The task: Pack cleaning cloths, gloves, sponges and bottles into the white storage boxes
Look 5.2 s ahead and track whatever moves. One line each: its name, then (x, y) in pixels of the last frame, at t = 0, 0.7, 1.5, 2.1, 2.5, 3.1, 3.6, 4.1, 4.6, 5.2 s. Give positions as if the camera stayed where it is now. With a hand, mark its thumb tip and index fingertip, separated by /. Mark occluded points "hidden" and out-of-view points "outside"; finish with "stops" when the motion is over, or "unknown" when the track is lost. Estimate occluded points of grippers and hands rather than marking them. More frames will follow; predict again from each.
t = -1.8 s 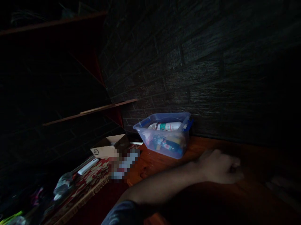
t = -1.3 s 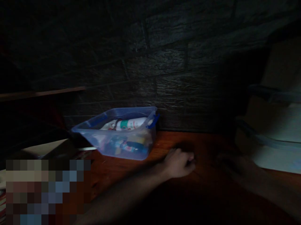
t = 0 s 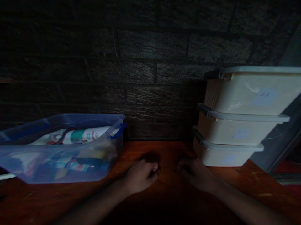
white storage box: (252, 94) (252, 94) (252, 94) (252, 94) (250, 94) (235, 42) (173, 78) (159, 145) (161, 161) (161, 162)
gray box lid with handle: (254, 71) (254, 71) (254, 71) (254, 71) (277, 64) outside (180, 12) (161, 118) (164, 137) (163, 138)
left hand: (156, 173)/(154, 176) (158, 172)/(155, 177) (157, 170)/(156, 175) (202, 118)/(189, 99) (237, 96)/(209, 68) (217, 23)/outside (137, 64)/(103, 28) (144, 143)/(120, 117) (149, 154)/(131, 132) (143, 158)/(125, 136)
right hand: (183, 169)/(180, 174) (183, 170)/(181, 174) (180, 171)/(179, 175) outside (297, 89)/outside outside (235, 55)/(256, 24) (184, 143)/(199, 115) (186, 157)/(196, 132) (186, 158)/(198, 133)

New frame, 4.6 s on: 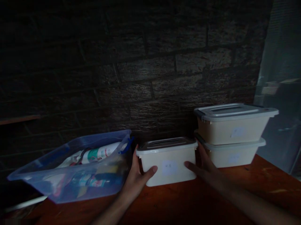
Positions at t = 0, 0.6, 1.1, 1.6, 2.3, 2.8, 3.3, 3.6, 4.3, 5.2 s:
white storage box: (168, 166) (168, 168) (168, 167) (168, 164) (168, 164) (168, 164) (168, 165) (168, 165) (168, 167) (172, 186)
gray box lid with handle: (166, 144) (165, 145) (166, 145) (165, 144) (165, 144) (165, 144) (165, 144) (165, 144) (166, 145) (168, 160)
left hand: (155, 162)/(137, 143) (150, 166)/(133, 148) (149, 166)/(136, 148) (148, 165)/(138, 149) (148, 166)/(139, 150) (148, 166)/(139, 149) (148, 165)/(139, 148) (148, 166)/(140, 149) (152, 171)/(139, 148) (136, 158)/(138, 153)
right hand: (188, 160)/(196, 135) (189, 160)/(197, 136) (190, 160)/(196, 137) (190, 158)/(193, 136) (189, 161)/(193, 136) (189, 160)/(194, 136) (188, 161)/(194, 136) (189, 161)/(193, 137) (189, 163)/(192, 137) (200, 150)/(196, 145)

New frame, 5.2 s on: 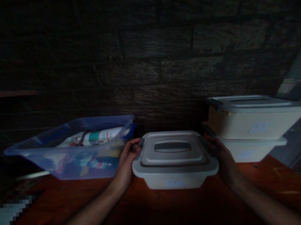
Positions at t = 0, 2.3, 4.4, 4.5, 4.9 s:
white storage box: (175, 176) hidden (177, 223) stops
gray box lid with handle: (174, 151) (174, 176) (174, 168) (174, 168) (177, 166)
left hand: (139, 146)/(140, 140) (140, 163)/(147, 161) (132, 160)/(140, 147) stops
right hand: (209, 144)/(204, 138) (213, 160)/(207, 165) unknown

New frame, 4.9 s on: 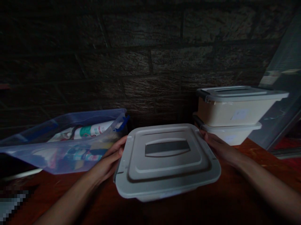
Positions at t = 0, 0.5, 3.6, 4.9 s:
gray box lid with handle: (167, 153) (171, 152) (257, 180) (263, 177)
left hand: (126, 150)/(133, 137) (125, 146)/(134, 138) (228, 219)/(240, 204) outside
right hand: (202, 135)/(190, 131) (204, 131)/(197, 141) (300, 184)/(286, 183) unknown

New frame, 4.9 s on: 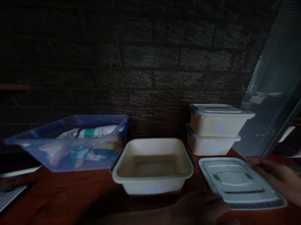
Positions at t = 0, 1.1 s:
white storage box: (153, 167) (160, 172)
gray box lid with handle: (237, 180) (219, 165)
left hand: outside (131, 154)/(136, 140)

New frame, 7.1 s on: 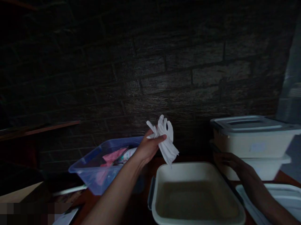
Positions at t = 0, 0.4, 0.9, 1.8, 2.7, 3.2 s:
pair of white gloves: (165, 138) (172, 146) (172, 146) (186, 164) stops
left hand: (167, 136)/(163, 125) (173, 136)/(170, 131) (176, 137)/(172, 140) (189, 155)/(187, 157) (182, 151)/(180, 150) (183, 153)/(185, 151)
right hand: (231, 159)/(217, 157) (189, 149)/(191, 144) (199, 136)/(201, 138) (194, 150)/(192, 153) (196, 138)/(199, 148) (196, 138)/(198, 147)

